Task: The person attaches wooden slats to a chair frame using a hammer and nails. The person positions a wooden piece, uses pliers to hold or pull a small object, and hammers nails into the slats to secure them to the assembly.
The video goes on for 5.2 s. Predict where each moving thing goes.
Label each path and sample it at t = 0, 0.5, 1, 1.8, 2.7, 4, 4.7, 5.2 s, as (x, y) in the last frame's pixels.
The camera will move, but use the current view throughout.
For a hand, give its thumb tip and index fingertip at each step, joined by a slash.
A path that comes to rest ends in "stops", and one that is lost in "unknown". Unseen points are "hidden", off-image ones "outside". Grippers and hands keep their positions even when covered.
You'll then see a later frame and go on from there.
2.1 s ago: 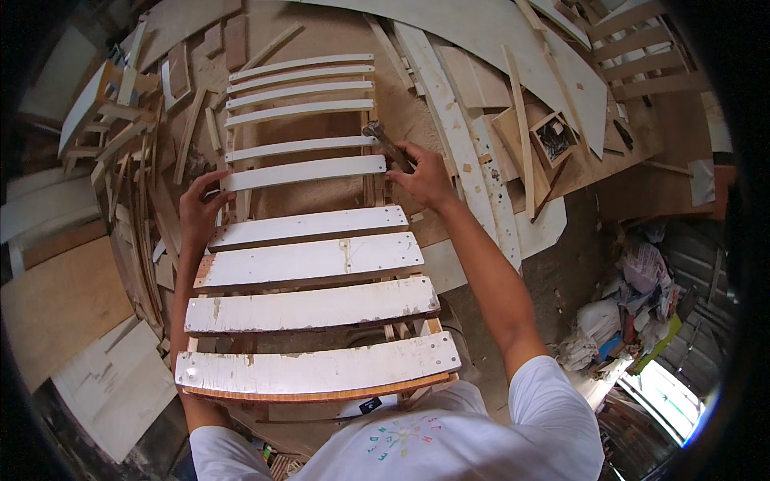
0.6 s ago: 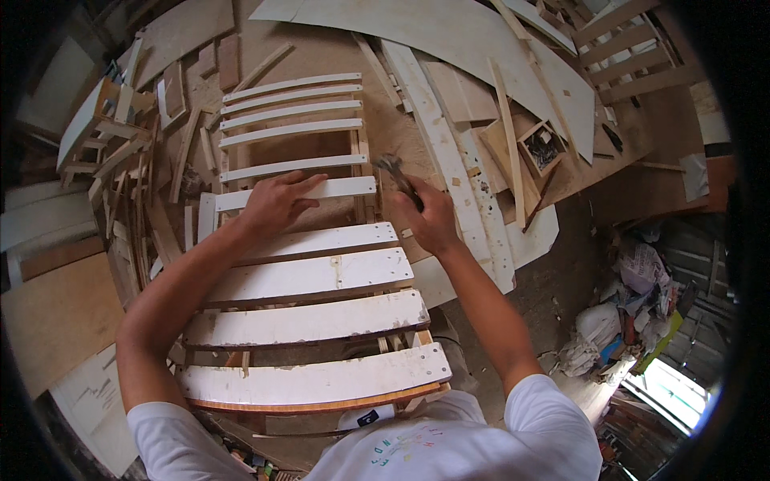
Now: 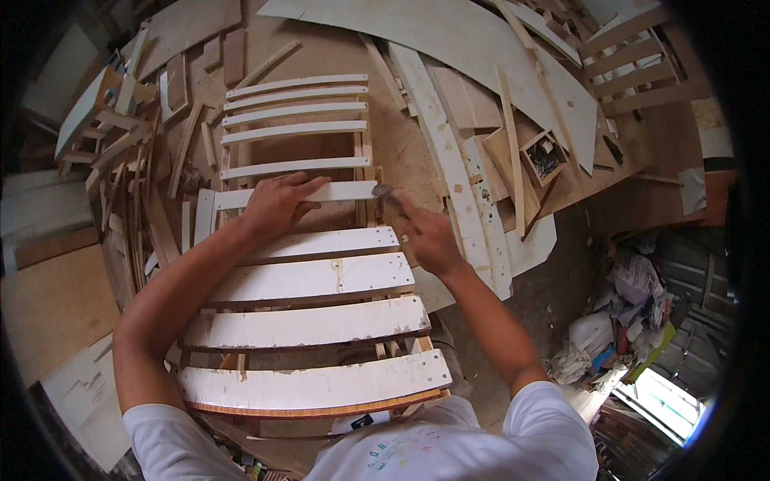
claw hammer: (395, 203) (390, 204) (392, 203) (395, 200) (308, 175) (236, 216) (231, 218) (232, 210)
narrow white wooden slat: (298, 194) (300, 193) (298, 195) (305, 196) (282, 198) (287, 208) (291, 206) (293, 203)
left hand: (317, 207)/(327, 178) (315, 207)/(325, 179) (313, 206)/(326, 179) (268, 192)/(281, 170) (236, 214)/(231, 193) (230, 222)/(234, 199) (225, 209)/(241, 209) (228, 212)/(244, 213)
right hand: (401, 219)/(400, 185) (401, 217)/(399, 188) (399, 217)/(399, 183) (396, 212)/(396, 187) (313, 190)/(306, 163) (260, 227)/(226, 204) stops

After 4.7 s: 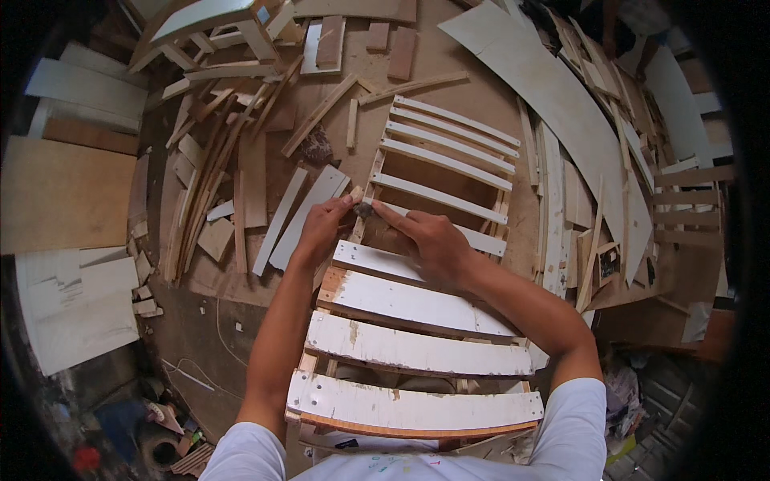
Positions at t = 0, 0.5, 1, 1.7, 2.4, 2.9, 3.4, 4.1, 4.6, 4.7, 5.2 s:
claw hammer: (374, 213) (381, 205) (552, 248) (532, 264) (531, 335) (564, 355) (612, 286) (603, 268) (583, 294) (581, 295) (608, 271)
wooden chair frame with white slats: (411, 272) (411, 272) (427, 273) (432, 265) (434, 275) stops
left hand: (351, 195)/(360, 202) (350, 200)/(359, 207) (278, 332)/(294, 308) (324, 382)/(320, 360) (490, 477)/(478, 466) (538, 394)/(537, 383) (590, 293)/(592, 286) (584, 290)/(586, 283) (536, 327)/(537, 318) (533, 330)/(534, 322) (583, 305)/(587, 296)
right hand: (398, 235)/(381, 199) (399, 233)/(381, 196) (533, 258)/(536, 257) (509, 269)/(510, 266) (518, 346)/(518, 335) (556, 364)/(551, 360) (604, 291)/(606, 289) (600, 276)/(604, 274) (581, 302)/(584, 298) (578, 304)/(582, 300) (602, 277)/(604, 275)

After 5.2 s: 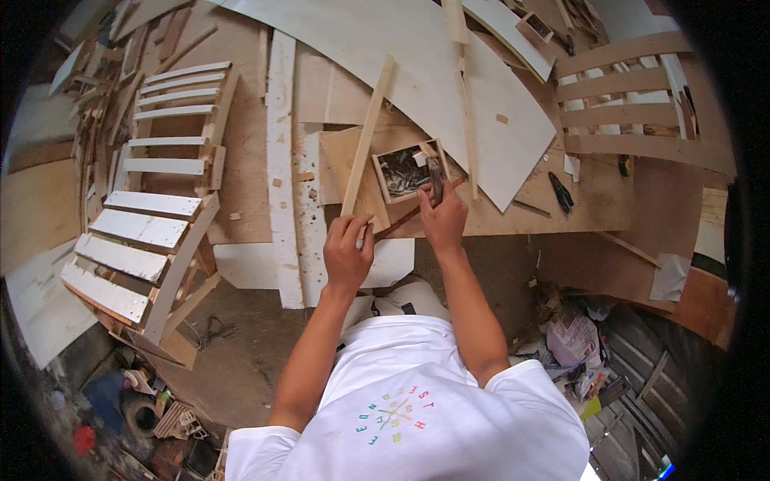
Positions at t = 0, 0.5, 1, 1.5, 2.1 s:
claw hammer: (436, 183) (413, 168) (422, 169) (367, 185) (305, 208)
left hand: (367, 229)/(367, 217) (384, 210)/(386, 196) (379, 205)/(380, 192) (321, 210)/(320, 203) (197, 174)/(197, 167)
right hand: (422, 191)/(430, 190) (409, 185)/(421, 177) (413, 183)/(423, 180) (329, 213)/(352, 213) (277, 217)/(290, 227)

